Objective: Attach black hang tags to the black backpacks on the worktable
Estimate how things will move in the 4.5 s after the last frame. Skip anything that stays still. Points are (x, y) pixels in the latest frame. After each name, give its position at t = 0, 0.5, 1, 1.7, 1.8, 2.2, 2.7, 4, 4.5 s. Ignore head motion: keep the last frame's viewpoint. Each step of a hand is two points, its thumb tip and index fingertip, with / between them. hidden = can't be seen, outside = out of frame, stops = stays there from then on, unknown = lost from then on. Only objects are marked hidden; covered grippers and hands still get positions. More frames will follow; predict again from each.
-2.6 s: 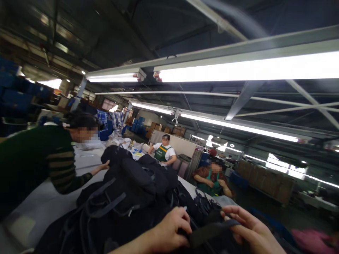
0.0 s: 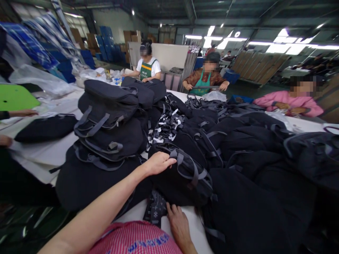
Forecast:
black backpack with gray handles: (180, 176) (181, 170) stops
left hand: (175, 159)/(171, 169) (174, 154)/(171, 164) (171, 152)/(171, 160) (172, 159)/(171, 163) (172, 159)/(171, 163) (171, 160)/(170, 164) (172, 161)/(170, 165) stops
right hand: (174, 215)/(168, 202) (172, 209)/(171, 196) (171, 217)/(169, 197) (178, 234)/(170, 212) (177, 235)/(169, 213) (175, 220)/(174, 210) (175, 220)/(175, 215) (176, 216)/(175, 212) (170, 212)/(172, 205)

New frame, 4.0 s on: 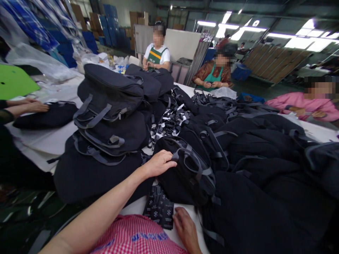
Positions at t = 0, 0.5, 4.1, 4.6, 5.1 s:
black backpack with gray handles: (185, 171) (185, 170) (175, 170) (171, 166) (173, 169)
left hand: (177, 164)/(174, 168) (177, 164)/(173, 167) (170, 182)/(177, 184) (161, 178)/(178, 182) (173, 171)/(171, 173)
right hand: (175, 216)/(174, 211) (169, 211)/(171, 203) (173, 183)/(161, 176) unknown

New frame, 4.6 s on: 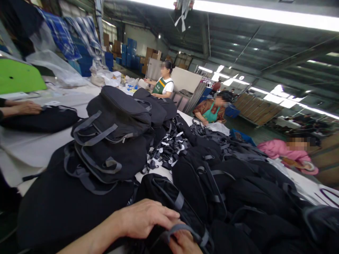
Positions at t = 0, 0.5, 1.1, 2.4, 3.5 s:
black backpack with gray handles: (172, 212) (171, 213) (166, 206) (171, 198) (172, 200)
black snowflake hang tag: hidden (158, 246) (174, 194) (186, 204) (188, 208)
left hand: (159, 227)/(179, 238) (171, 215)/(168, 217) (161, 181)/(164, 184) (179, 194)/(181, 193) (180, 188)/(181, 192)

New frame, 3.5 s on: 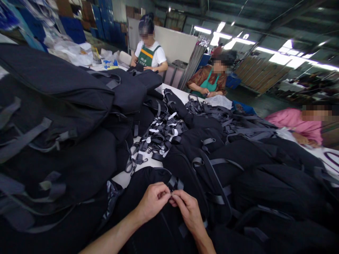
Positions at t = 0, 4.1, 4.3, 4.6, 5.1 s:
black backpack with gray handles: (156, 215) outside stops
left hand: (168, 195)/(169, 201) outside outside unknown

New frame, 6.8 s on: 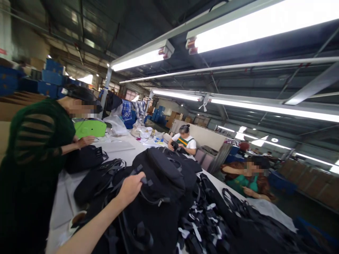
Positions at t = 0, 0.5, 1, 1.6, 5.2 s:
black backpack with silver lining: (159, 182) (179, 230) outside outside outside
left hand: (139, 183)/(145, 182) (214, 160)/(217, 165) (315, 222)/(336, 238) (287, 236)/(281, 235) unknown

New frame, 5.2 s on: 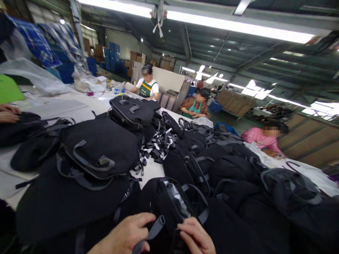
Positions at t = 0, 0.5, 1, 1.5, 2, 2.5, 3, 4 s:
black backpack with silver lining: (172, 212) (174, 208) (170, 212) (170, 216) (171, 221) stops
black snowflake hang tag: (180, 243) (168, 230) (157, 239) (155, 246) (152, 253) (151, 252) (151, 251) outside
left hand: (153, 248)/(153, 246) (145, 248)/(154, 246) (150, 220)/(147, 214) (147, 230)/(151, 228) (150, 232)/(149, 234) (149, 235)/(148, 239) (149, 233)/(147, 237) (147, 232)/(147, 238)
right hand: (181, 231)/(176, 229) (169, 211)/(166, 207) (161, 222)/(159, 221) (157, 230)/(155, 235) (155, 234)/(157, 238) (155, 234)/(157, 239) (155, 234)/(158, 240) (155, 235)/(158, 242)

